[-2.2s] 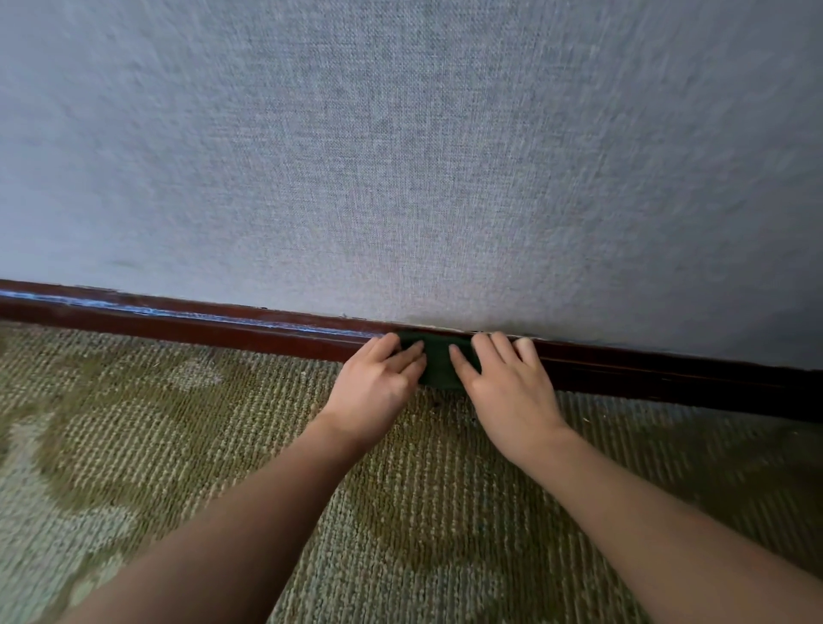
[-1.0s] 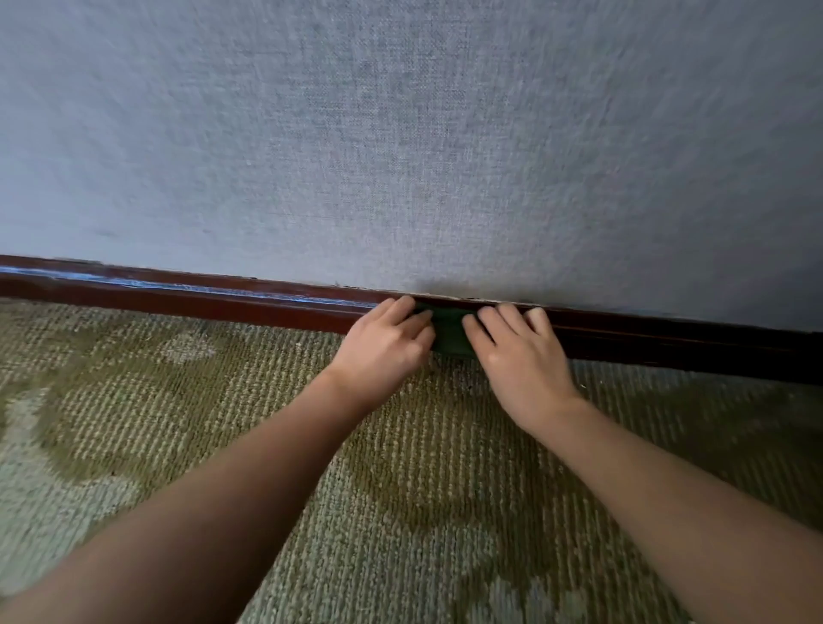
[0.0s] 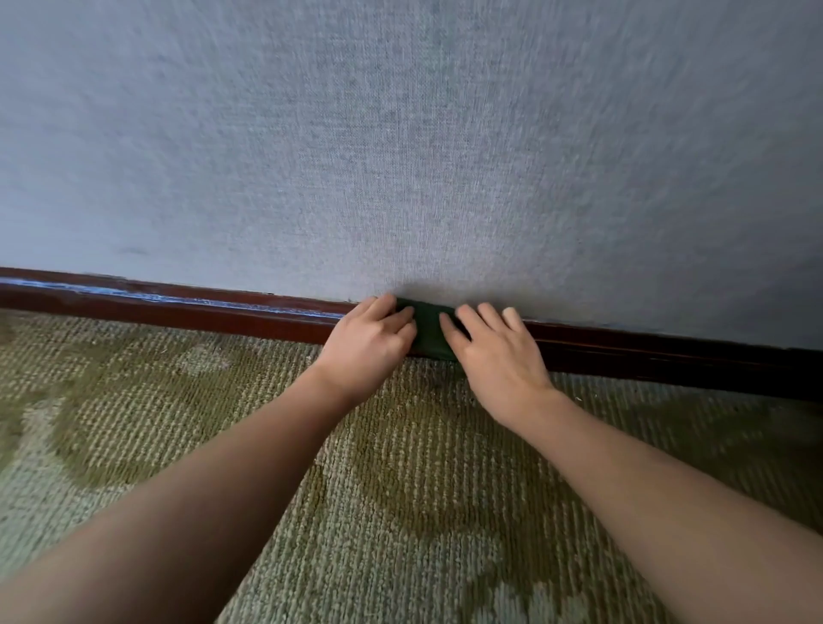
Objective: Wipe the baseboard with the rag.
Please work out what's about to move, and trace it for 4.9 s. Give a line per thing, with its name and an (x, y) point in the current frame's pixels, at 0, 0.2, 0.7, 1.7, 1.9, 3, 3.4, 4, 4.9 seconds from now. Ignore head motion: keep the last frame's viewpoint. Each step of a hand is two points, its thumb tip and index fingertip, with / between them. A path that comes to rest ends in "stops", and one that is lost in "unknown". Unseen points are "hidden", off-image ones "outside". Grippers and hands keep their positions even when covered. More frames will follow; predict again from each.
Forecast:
dark green rag: (430, 331) (427, 334) (424, 342) (411, 342) (410, 348) (426, 366) (426, 354) (417, 363) (441, 339)
left hand: (389, 359)/(399, 339) (387, 350)/(399, 333) (386, 349)/(399, 345) (378, 347)/(378, 347) (379, 361)/(379, 360) (387, 385)/(396, 366) (394, 354)/(397, 347) (373, 379)/(385, 363) (407, 343)/(408, 335)
right hand: (467, 341)/(440, 293) (465, 354)/(440, 305) (459, 353)/(438, 314) (445, 347)/(422, 308) (447, 353)/(422, 317) (456, 374)/(433, 341) (464, 370)/(440, 332) (446, 372)/(425, 344) (478, 352)/(455, 315)

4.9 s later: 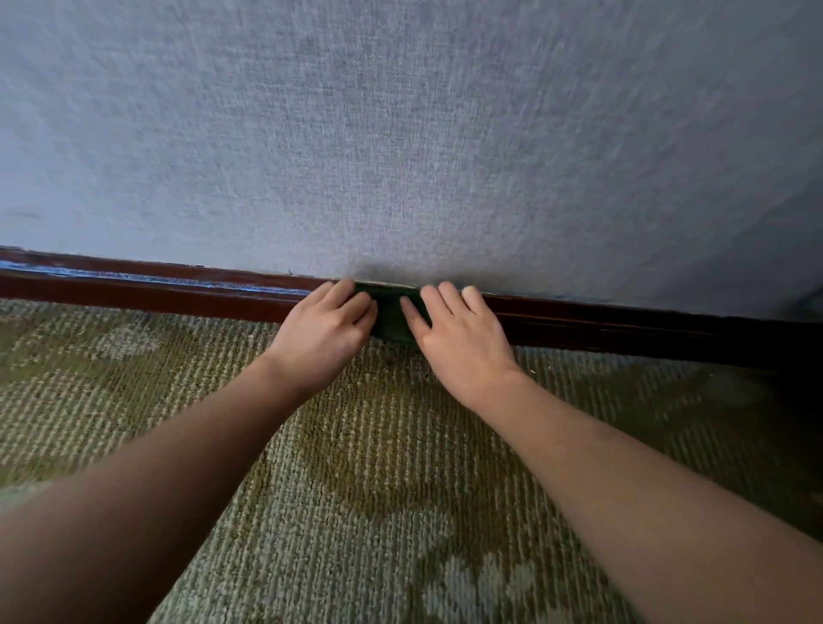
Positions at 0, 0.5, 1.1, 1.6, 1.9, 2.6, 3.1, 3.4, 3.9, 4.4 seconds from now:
dark green rag: (391, 314) (377, 333) (358, 314) (366, 350) (371, 306) (372, 320) (375, 349) (367, 340) (362, 311) (356, 313)
left hand: (354, 319)/(356, 311) (348, 343)/(351, 331) (323, 317)/(330, 307) (326, 375)/(336, 354) (333, 312)/(340, 301) (341, 325)/(346, 319) (321, 349)/(341, 325) (314, 353)/(334, 327) (322, 316)/(330, 308) (331, 310)/(335, 303)
right hand: (429, 327)/(406, 289) (417, 341)/(391, 314) (404, 326)/(372, 284) (402, 349)/(374, 313) (413, 325)/(383, 288) (403, 317)/(375, 283) (402, 357)/(390, 329) (394, 354)/(390, 320) (413, 326)/(393, 297) (394, 309)/(379, 302)

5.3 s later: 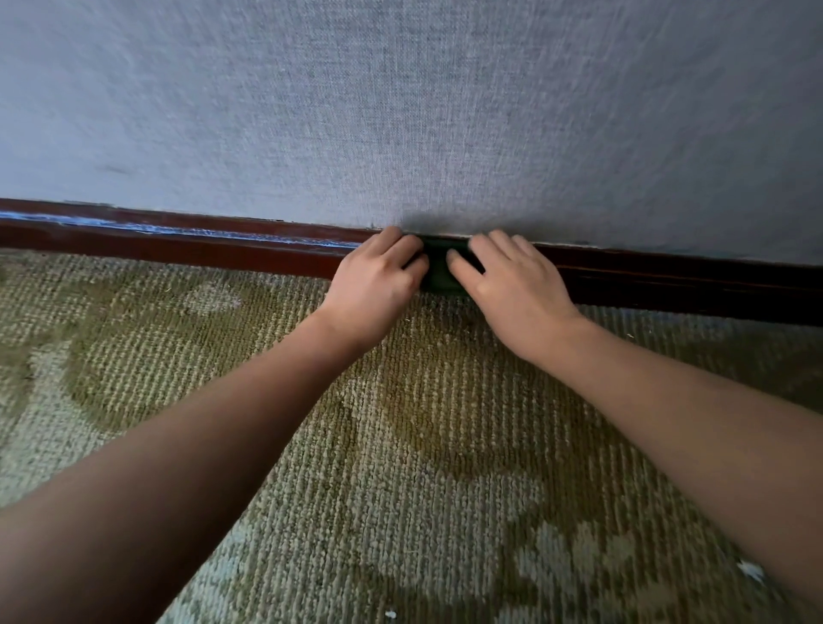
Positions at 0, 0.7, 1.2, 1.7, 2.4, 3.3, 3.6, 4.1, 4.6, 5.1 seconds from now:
dark green rag: (438, 265) (437, 265) (439, 266) (436, 267) (415, 271) (419, 268) (421, 273) (413, 296) (402, 280) (393, 252)
left hand: (409, 264)/(413, 266) (403, 271)/(404, 277) (391, 276)/(404, 276) (387, 272)/(397, 272) (370, 290)/(381, 281) (392, 267)/(388, 267) (393, 267)/(390, 268) (386, 301)/(382, 313) (375, 277)/(370, 283) (357, 256)/(360, 253)
right hand: (499, 296)/(473, 259) (472, 268)/(455, 248) (470, 264)/(454, 244) (466, 266)/(451, 246) (447, 273)/(428, 244) (453, 291)/(447, 278) (448, 279)/(445, 281) (440, 312)/(437, 311) (434, 281)/(429, 284) (432, 260)/(421, 252)

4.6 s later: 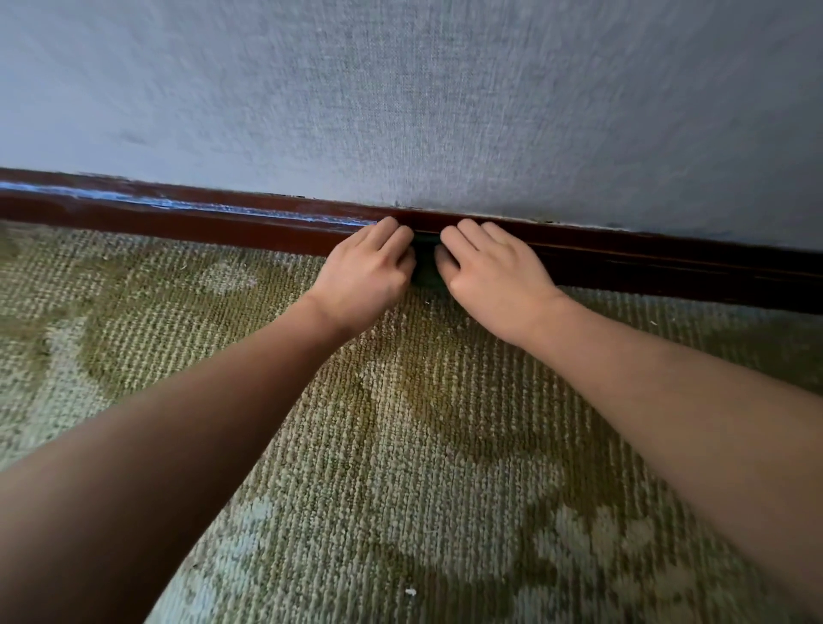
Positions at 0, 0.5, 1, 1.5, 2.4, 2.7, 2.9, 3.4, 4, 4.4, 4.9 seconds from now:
dark green rag: (426, 261) (420, 231) (413, 245) (412, 267) (415, 245) (400, 258) (408, 245) (380, 246) (384, 266) (394, 280) (367, 257)
left hand: (399, 257)/(393, 264) (385, 234)/(385, 232) (379, 242)/(381, 239) (373, 271)/(375, 274) (371, 256)/(388, 246) (351, 280)/(364, 268) (364, 254)/(369, 257) (341, 245)/(346, 246) (332, 286)/(345, 272) (345, 319)/(356, 308) (332, 265)/(324, 275)
right hand: (460, 262)/(452, 266) (461, 240)/(447, 232) (452, 268)/(440, 254) (447, 267)/(424, 240) (444, 259)/(432, 242) (438, 256)/(417, 224) (451, 249)/(425, 207) (421, 256)/(400, 226) (433, 277)/(395, 230) (422, 269)/(396, 239) (384, 251)/(393, 234)

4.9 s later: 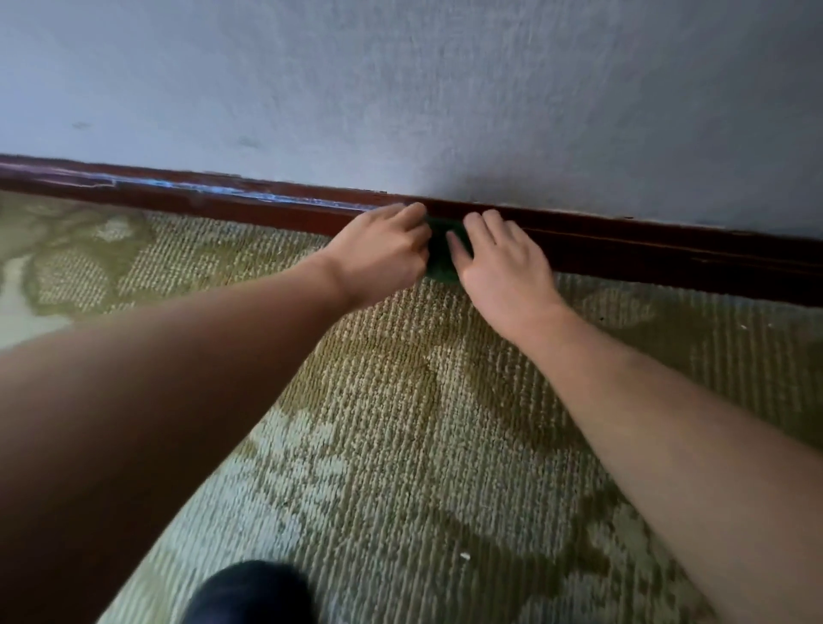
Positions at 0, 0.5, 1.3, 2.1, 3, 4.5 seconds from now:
dark green rag: (440, 250) (451, 256) (432, 225) (432, 233) (422, 257) (423, 251)
left hand: (409, 256)/(400, 265) (417, 259)/(421, 258) (393, 230)/(396, 232) (394, 235)/(399, 236) (374, 269)/(384, 265) (382, 255)/(391, 252)
right hand: (456, 243)/(465, 227) (481, 257)/(471, 248) (478, 231)/(463, 204) (467, 243)/(452, 214) (453, 256)/(435, 223) (459, 253)/(433, 217)

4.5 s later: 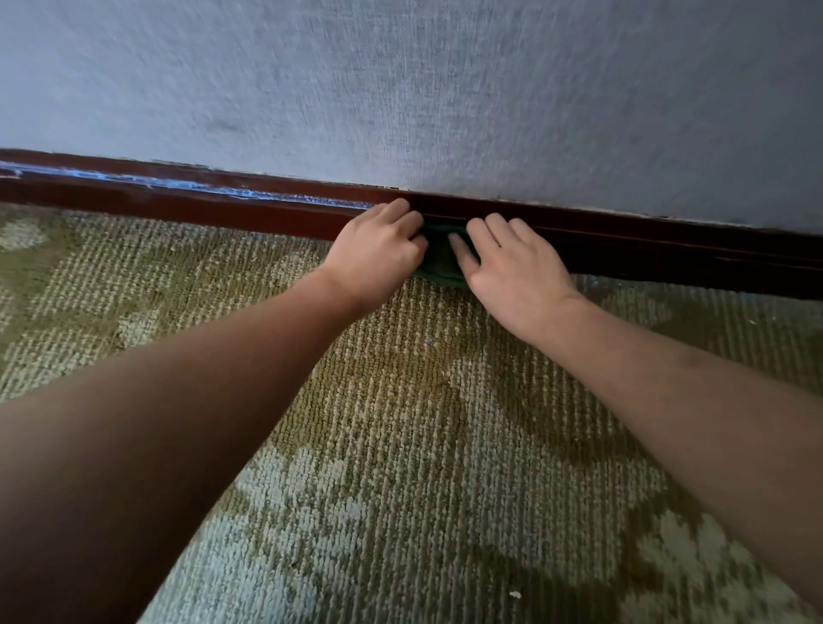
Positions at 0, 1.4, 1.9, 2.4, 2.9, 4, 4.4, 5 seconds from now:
dark green rag: (440, 253) (421, 233) (413, 246) (419, 231) (413, 270) (460, 238) (455, 237) (451, 237)
left hand: (391, 259)/(401, 255) (379, 232)/(381, 231) (360, 253)/(370, 243) (372, 233)/(383, 226) (361, 282)/(371, 277) (427, 239)/(413, 252) (417, 248)/(410, 252) (405, 249)/(415, 245)
right hand: (482, 256)/(450, 216) (457, 230)/(432, 196) (465, 253)/(425, 202) (463, 232)/(424, 184) (444, 266)/(413, 225) (501, 243)/(460, 205) (496, 242)/(477, 212) (461, 238)/(436, 190)

